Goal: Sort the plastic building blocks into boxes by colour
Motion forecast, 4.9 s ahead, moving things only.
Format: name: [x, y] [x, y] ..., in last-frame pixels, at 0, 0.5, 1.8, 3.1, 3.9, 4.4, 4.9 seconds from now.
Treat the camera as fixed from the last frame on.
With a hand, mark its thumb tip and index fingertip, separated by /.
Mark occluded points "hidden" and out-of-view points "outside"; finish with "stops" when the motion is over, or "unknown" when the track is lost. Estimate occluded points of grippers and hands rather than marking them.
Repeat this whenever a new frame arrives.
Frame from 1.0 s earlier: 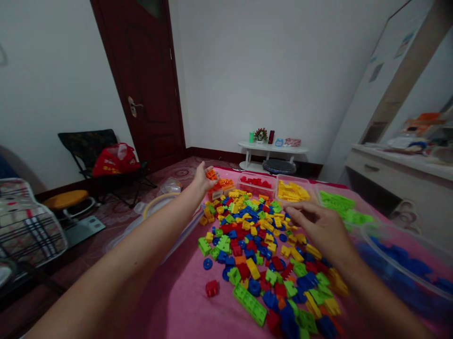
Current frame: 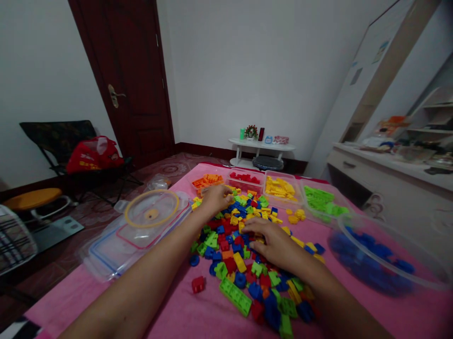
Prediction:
handful of yellow blocks: hidden hidden [288, 231] [296, 210] hidden hidden hidden
left hand: [232, 198]/[233, 193] [234, 200]/[237, 197] [254, 225]/[263, 226] [258, 201]/[263, 196] [250, 205]/[255, 203] stops
right hand: [255, 244]/[243, 234] [284, 218]/[278, 211] [286, 237]/[283, 234] [295, 192]/[288, 193] [287, 215]/[284, 211] [303, 216]/[298, 211] [285, 227]/[288, 226]

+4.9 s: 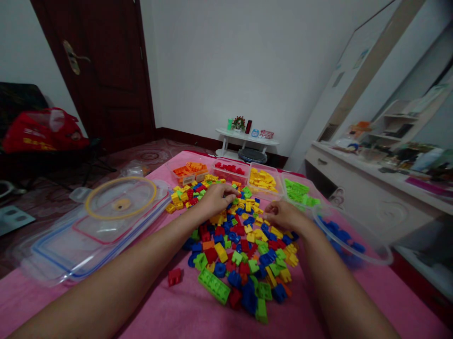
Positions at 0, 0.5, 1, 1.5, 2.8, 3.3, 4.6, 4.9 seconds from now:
pile of mixed-colour blocks: [238, 241] [238, 241] [238, 241] [238, 241] [232, 227] [236, 224] [240, 226] [227, 240]
left hand: [234, 197]/[239, 195] [230, 208]/[236, 208] [228, 211]/[233, 210] [225, 206]/[230, 205] [203, 136]/[207, 136] [194, 160]/[196, 160] unknown
right hand: [266, 217]/[268, 216] [279, 206]/[276, 201] [279, 212]/[275, 206] [281, 219]/[279, 216] [145, 281]/[148, 245] [195, 237]/[199, 228] [213, 238]/[216, 238] [218, 196]/[218, 201]

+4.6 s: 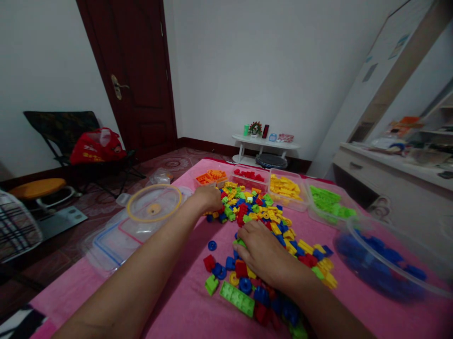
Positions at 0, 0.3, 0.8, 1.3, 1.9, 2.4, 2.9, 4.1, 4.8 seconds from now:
pile of mixed-colour blocks: [263, 235] [252, 248] [251, 239] [254, 244] [249, 244] [246, 243] [246, 245] [250, 251] [251, 246]
right hand: [237, 245]/[240, 246] [240, 204]/[240, 208] [228, 188]/[230, 184] [227, 194]/[238, 205] [222, 193]/[215, 189] [213, 192]/[214, 192] [198, 205]/[202, 201] [219, 194]/[220, 196] [196, 217]/[197, 214]

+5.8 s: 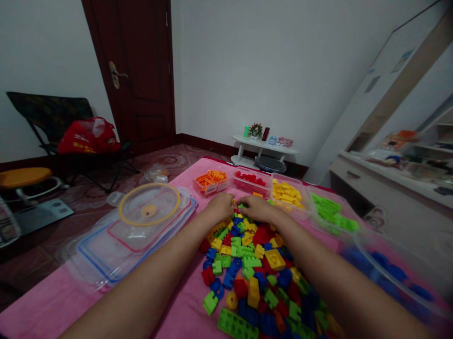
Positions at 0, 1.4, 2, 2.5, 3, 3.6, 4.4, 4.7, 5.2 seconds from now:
pile of mixed-colour blocks: [255, 264] [272, 281] stops
handful of red blocks: hidden [285, 223] [275, 238] [288, 216] [292, 215] [291, 210] [277, 218] [278, 220] [282, 187]
right hand: [240, 209]/[237, 205] [289, 234]/[294, 232] [280, 250]/[279, 243] [288, 227]/[287, 228] [289, 223]/[292, 223] [286, 215]/[295, 218] [282, 213]/[279, 204] [285, 215]/[284, 206] [281, 174]/[285, 176]

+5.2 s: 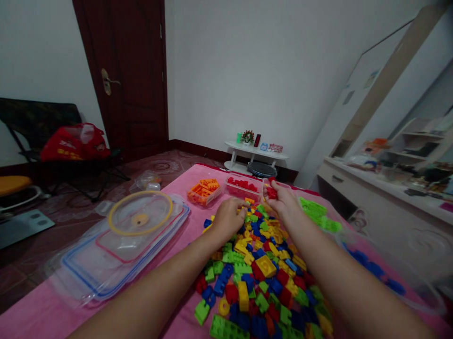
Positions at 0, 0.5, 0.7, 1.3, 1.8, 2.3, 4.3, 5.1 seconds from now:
handful of yellow blocks: hidden hidden hidden [264, 264] [280, 243] [274, 241] hidden hidden
left hand: [245, 209]/[250, 207] [245, 212]/[252, 210] [245, 211]/[251, 209] [250, 213]/[256, 212] [241, 251]/[250, 246] [252, 229]/[256, 227] [253, 218]/[258, 214] [252, 217]/[252, 214]
right hand: [271, 180]/[274, 183] [264, 157]/[261, 164] [268, 163]/[263, 169] [266, 274]/[265, 260] [280, 246]/[284, 243] [277, 249]/[273, 233] unknown

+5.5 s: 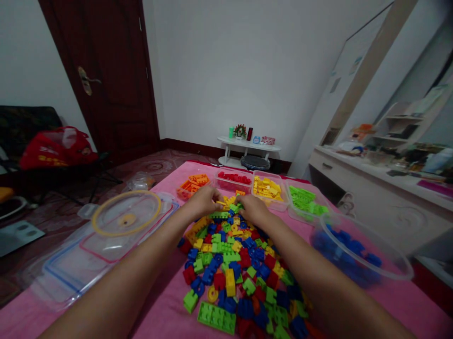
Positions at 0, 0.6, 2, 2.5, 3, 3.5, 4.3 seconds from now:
handful of green blocks: hidden [236, 204] [254, 212] [258, 207] [303, 191] hidden hidden
left hand: [223, 207]/[222, 205] [219, 216]/[222, 212] [250, 211]/[257, 200] [246, 201]/[250, 194] [249, 195]/[253, 195] [234, 206]/[237, 204] [218, 248]/[226, 242]
right hand: [242, 210]/[237, 204] [237, 211]/[240, 207] [257, 197]/[249, 207] [261, 197]/[252, 205] [312, 180]/[296, 179] unknown

